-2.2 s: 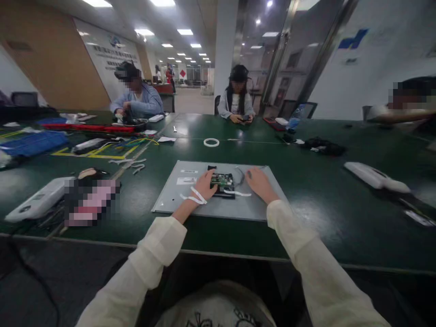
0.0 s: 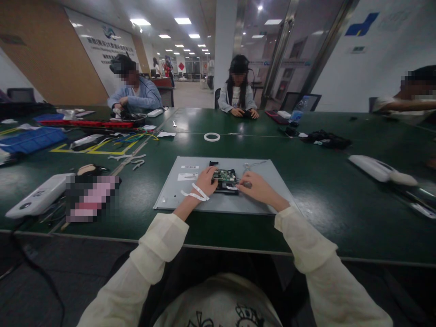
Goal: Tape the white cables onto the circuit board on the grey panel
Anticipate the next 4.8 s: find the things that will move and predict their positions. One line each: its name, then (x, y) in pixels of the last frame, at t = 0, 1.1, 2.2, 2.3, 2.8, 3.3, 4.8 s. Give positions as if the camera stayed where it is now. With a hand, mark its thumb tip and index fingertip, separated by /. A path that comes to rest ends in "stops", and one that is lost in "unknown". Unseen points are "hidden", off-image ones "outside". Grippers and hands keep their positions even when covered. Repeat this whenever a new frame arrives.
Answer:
white tape strip: (200, 191) (202, 194) (207, 196) stops
white tape strip: (193, 195) (198, 202) stops
left hand: (215, 180)/(218, 170) (222, 183)/(222, 172) (227, 186)/(233, 181) (226, 186)/(233, 180) (223, 186)/(233, 178) (227, 190)/(239, 187) (230, 193)/(238, 184)
right hand: (237, 186)/(240, 189) (238, 189)/(239, 190) (239, 189)/(241, 191) (240, 189)/(241, 190) (241, 187)/(242, 189) (241, 187)/(243, 190) (254, 188)/(248, 187)

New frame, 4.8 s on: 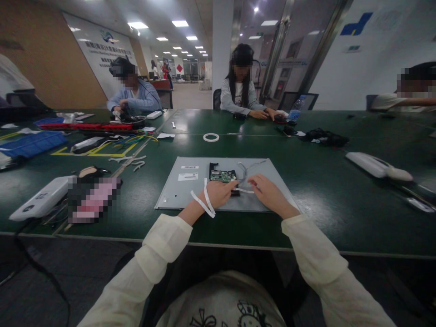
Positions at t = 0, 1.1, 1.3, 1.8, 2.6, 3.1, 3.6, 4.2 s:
white tape strip: (208, 196) (204, 188) (215, 167) (212, 164) (214, 167) (215, 168) (215, 168) hidden
white tape strip: (201, 203) (191, 194) (184, 185) (186, 178) (193, 181) stops
left hand: (229, 192)/(237, 183) (210, 170)/(214, 168) (203, 155)/(215, 168) (207, 162)/(205, 167) (208, 168)/(206, 169) (203, 169)/(200, 165) (201, 169)/(201, 166) (208, 170)/(212, 170)
right hand: (253, 187)/(247, 186) (224, 189)/(226, 197) (233, 172)/(235, 179) (220, 165)/(223, 168) (218, 168)/(224, 171) (227, 168)/(227, 165) (232, 167)/(227, 168) (215, 172)/(214, 168)

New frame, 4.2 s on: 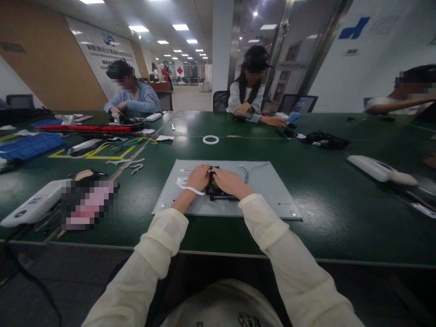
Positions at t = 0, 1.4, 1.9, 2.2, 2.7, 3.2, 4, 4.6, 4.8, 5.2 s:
white tape strip: (191, 188) (189, 190) (201, 177) (210, 179) (212, 187) (212, 190) (211, 190) stops
left hand: (208, 173)/(211, 173) (202, 172)/(204, 172) (205, 162)/(207, 170) (208, 164)/(208, 183) (211, 182)/(208, 186) (210, 184)/(207, 186) (207, 184)/(207, 185) stops
right hand: (214, 176)/(213, 171) (195, 191)/(199, 180) (213, 182)/(212, 180) (221, 189)/(219, 187) (217, 198)/(213, 198) (217, 203)/(213, 204) (218, 203)/(211, 203) (218, 204)/(213, 204) (217, 205)/(212, 205) (219, 203)/(214, 203)

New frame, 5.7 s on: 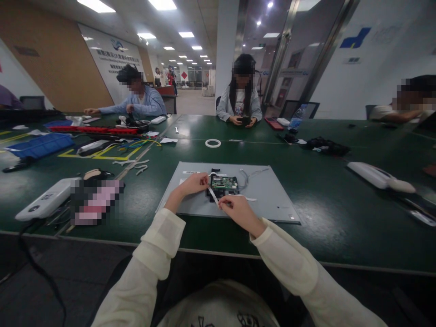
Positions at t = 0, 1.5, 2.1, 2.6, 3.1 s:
grey flat panel: (225, 192) (225, 192) (225, 192) (225, 192) (273, 185)
circuit board in black frame with cables: (223, 184) (223, 184) (223, 184) (225, 183) (260, 174)
left hand: (207, 187)/(207, 185) (206, 186)/(208, 185) (206, 184)/(208, 184) (203, 177)/(205, 176) (203, 176)/(205, 176)
right hand: (221, 204)/(217, 206) (222, 202)/(216, 201) (217, 222)/(210, 200) (217, 213)/(215, 192) (240, 183)/(247, 173)

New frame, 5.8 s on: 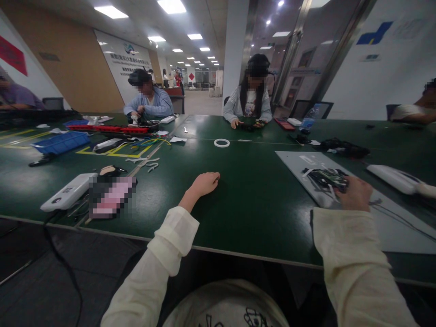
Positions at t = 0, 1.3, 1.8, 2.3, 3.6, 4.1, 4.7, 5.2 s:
circuit board in black frame with cables: hidden hidden (323, 177) (322, 178) (231, 187) stops
white tape strip: (227, 193) (227, 193) (227, 193) (227, 193) (227, 193) (244, 183) (272, 167) (226, 180)
left hand: (217, 182)/(219, 181) (218, 182)/(220, 181) (218, 182)/(220, 181) (218, 183)/(220, 181) (235, 189)/(237, 180) (232, 190)/(236, 183) (234, 185)/(237, 182) (240, 189)/(242, 180)

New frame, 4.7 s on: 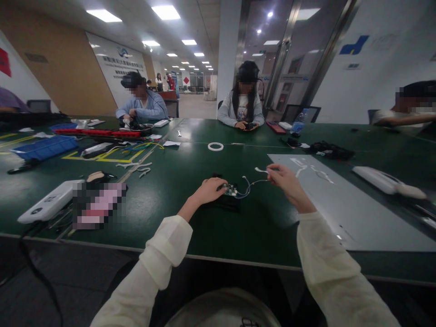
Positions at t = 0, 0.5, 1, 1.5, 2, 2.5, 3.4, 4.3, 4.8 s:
white tape strip: (322, 174) (322, 174) (322, 174) (322, 174) (322, 174) (322, 174) (315, 170) (213, 193) (212, 194)
white tape strip: (300, 170) (300, 170) (301, 171) (296, 169) (218, 186) (225, 191) (225, 190) (222, 189) (221, 186)
white tape strip: (262, 171) (219, 180) (226, 186) (225, 188) (216, 191) (224, 196) (224, 194) (218, 192) (218, 190)
left hand: (227, 189)/(230, 186) (233, 192)/(235, 183) (236, 185)/(236, 180) (236, 186)/(235, 181) (232, 193)/(235, 186) (235, 188)/(233, 184) (235, 187)/(234, 182) (233, 188)/(234, 184) (237, 190)/(234, 180)
right hand: (267, 170)/(267, 169) (220, 186)/(220, 180) (306, 166)/(305, 166) (296, 167)/(294, 165) (221, 188)/(217, 181) (257, 190)/(256, 180) (313, 168)/(313, 170) (225, 205)/(214, 195) (279, 176)/(284, 170)

